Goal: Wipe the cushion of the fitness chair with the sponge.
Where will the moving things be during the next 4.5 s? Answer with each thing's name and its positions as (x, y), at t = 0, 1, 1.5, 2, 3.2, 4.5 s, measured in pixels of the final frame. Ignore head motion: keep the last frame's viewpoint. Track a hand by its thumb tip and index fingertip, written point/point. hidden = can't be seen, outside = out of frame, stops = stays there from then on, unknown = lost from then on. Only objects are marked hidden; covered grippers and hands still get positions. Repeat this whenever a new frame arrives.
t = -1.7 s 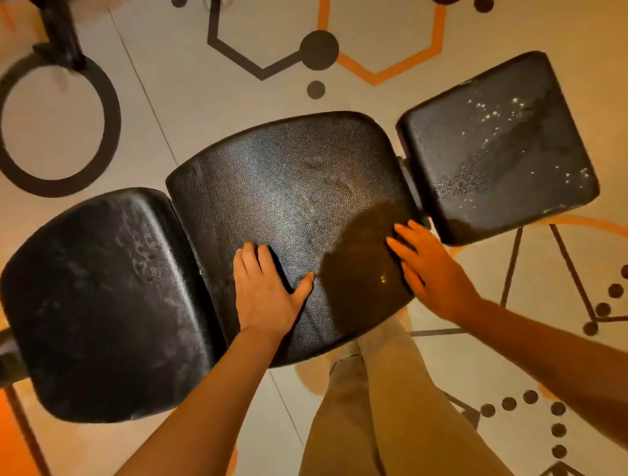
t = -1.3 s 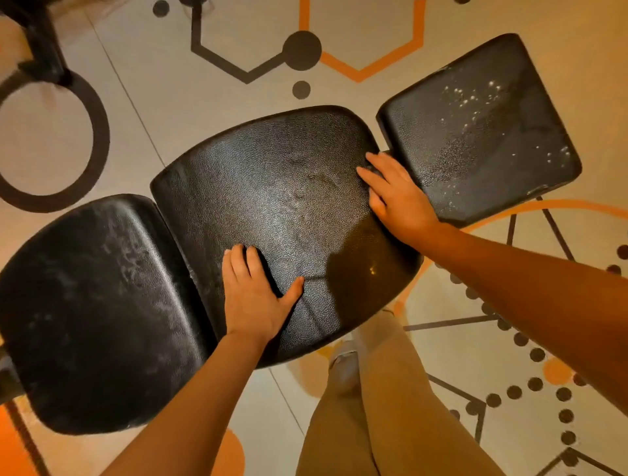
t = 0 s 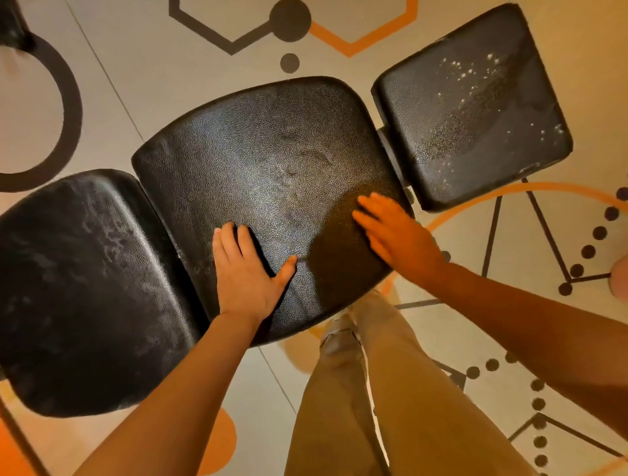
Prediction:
left hand: (292, 255)/(238, 234) (285, 268)/(240, 231) (284, 269)/(242, 231) (274, 268)/(241, 232) (331, 265)/(297, 234) (388, 191)/(362, 157)
right hand: (370, 229)/(357, 208) (298, 269)/(281, 256) (307, 184)/(297, 165) (336, 270)/(314, 253) (392, 233)/(382, 207) (435, 199)/(414, 183)

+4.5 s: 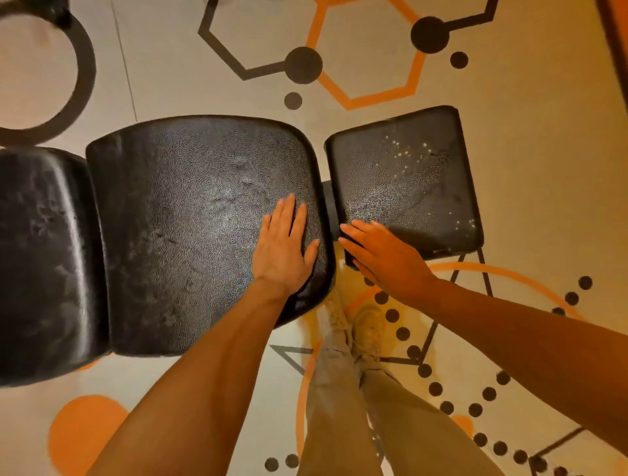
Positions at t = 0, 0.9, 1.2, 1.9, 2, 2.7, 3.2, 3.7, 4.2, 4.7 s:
dark sponge: hidden hidden (351, 157) hidden hidden hidden hidden hidden hidden (428, 113)
left hand: (315, 238)/(300, 201) (308, 235)/(298, 204) (308, 238)/(296, 207) (312, 244)/(297, 212) stops
right hand: (356, 257)/(343, 237) (355, 260)/(343, 238) (347, 170)/(341, 148) (367, 239)/(356, 220) (367, 205)/(359, 184) (386, 241)/(367, 217) (377, 178)/(367, 152) (397, 204)/(371, 187) (408, 260)/(389, 232) (405, 129)/(404, 105)

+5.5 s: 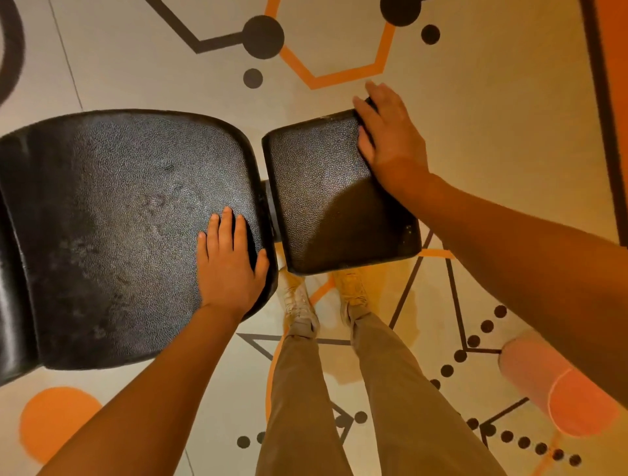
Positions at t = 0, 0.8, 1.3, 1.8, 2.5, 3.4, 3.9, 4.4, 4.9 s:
dark sponge: (376, 114) (380, 120) hidden hidden (345, 206) (18, 365) outside outside outside
left hand: (260, 248)/(236, 218) (259, 252)/(236, 219) (261, 250)/(236, 221) (263, 251)/(237, 221) (252, 273)/(234, 238) outside outside outside outside
right hand: (362, 131)/(362, 106) (370, 141)/(371, 113) (314, 181)/(293, 156) (293, 163)/(283, 139) (345, 222)/(336, 200) (5, 410)/(39, 366) outside outside outside

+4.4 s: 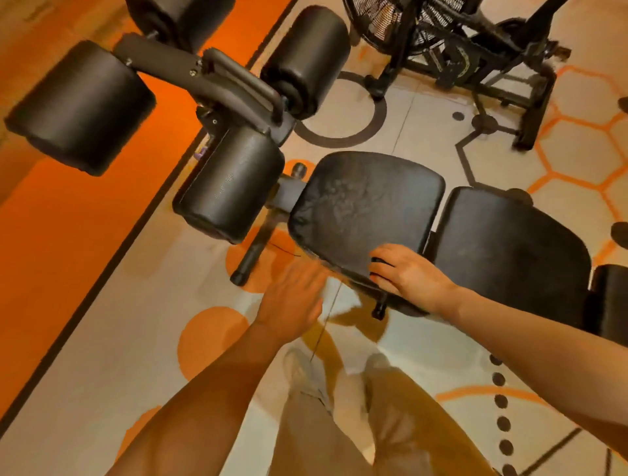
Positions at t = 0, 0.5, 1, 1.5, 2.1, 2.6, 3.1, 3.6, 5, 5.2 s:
dark sponge: (381, 266) (353, 269) (310, 263) (292, 243) hidden hidden hidden (308, 251) (345, 278) (343, 276)
left hand: (319, 299)/(323, 275) (298, 303)/(304, 275) (282, 272)/(289, 251) (286, 242)/(289, 225) (284, 240)/(290, 223) (285, 240)/(291, 222) (293, 241)/(292, 226) (303, 245)/(303, 234) (308, 252)/(305, 236) (313, 256)/(311, 239)
right hand: (369, 272)/(371, 267) (343, 271)/(347, 268) (303, 262)/(311, 252) (288, 244)/(295, 231) (303, 253)/(293, 241) (303, 252)/(295, 238) (299, 246)/(292, 234) (311, 249)/(309, 241) (350, 275)/(348, 269) (340, 271)/(349, 266)

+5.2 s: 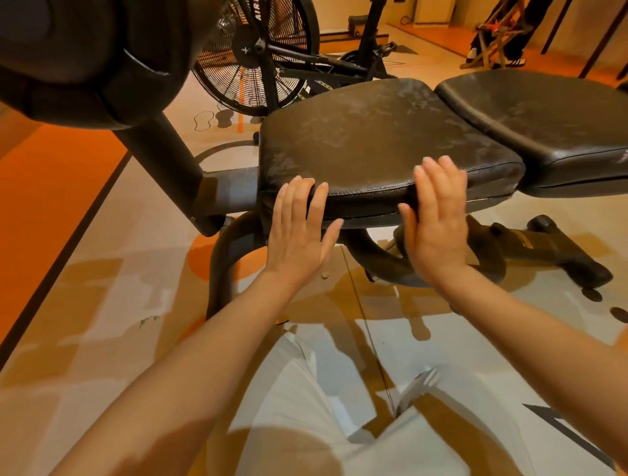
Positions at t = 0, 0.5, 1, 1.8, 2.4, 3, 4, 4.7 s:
dark sponge: (418, 199) (482, 178) (469, 189) (448, 205) (468, 192) (489, 177) hidden hidden
left hand: (338, 217)/(322, 182) (346, 216)/(330, 179) (347, 216)/(340, 178) (352, 216)/(340, 177) (359, 215)/(341, 177) (377, 213)/(361, 176) (389, 221)/(373, 180) (529, 200)/(521, 156)
right hand: (406, 198)/(422, 165) (465, 188)/(485, 149) (413, 223)/(393, 206) (465, 211)/(458, 186) (413, 192)/(416, 167) (471, 183)/(483, 154) (473, 209)/(443, 183) (564, 178)/(559, 151)

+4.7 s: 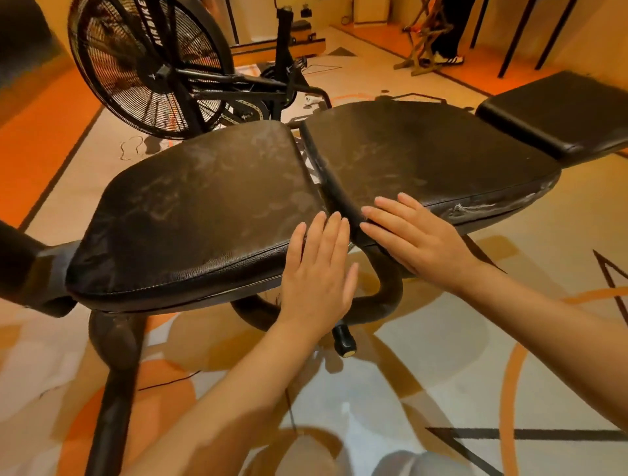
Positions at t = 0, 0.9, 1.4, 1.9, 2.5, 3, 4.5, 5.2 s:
dark sponge: hidden hidden hidden hidden hidden (461, 210) (514, 192) (545, 189)
left hand: (352, 260)/(336, 218) (344, 247)/(331, 215) (340, 252)/(329, 218) (342, 255)/(329, 220) (345, 258)/(332, 221) (353, 256)/(336, 223) (449, 234)/(447, 191) (451, 230)/(445, 194)
right hand: (381, 235)/(363, 214) (383, 241)/(355, 231) (455, 217)/(438, 206) (441, 215)/(432, 201) (400, 224)/(383, 211) (455, 206)/(451, 183) (507, 192)/(513, 163) (540, 183)/(542, 150)

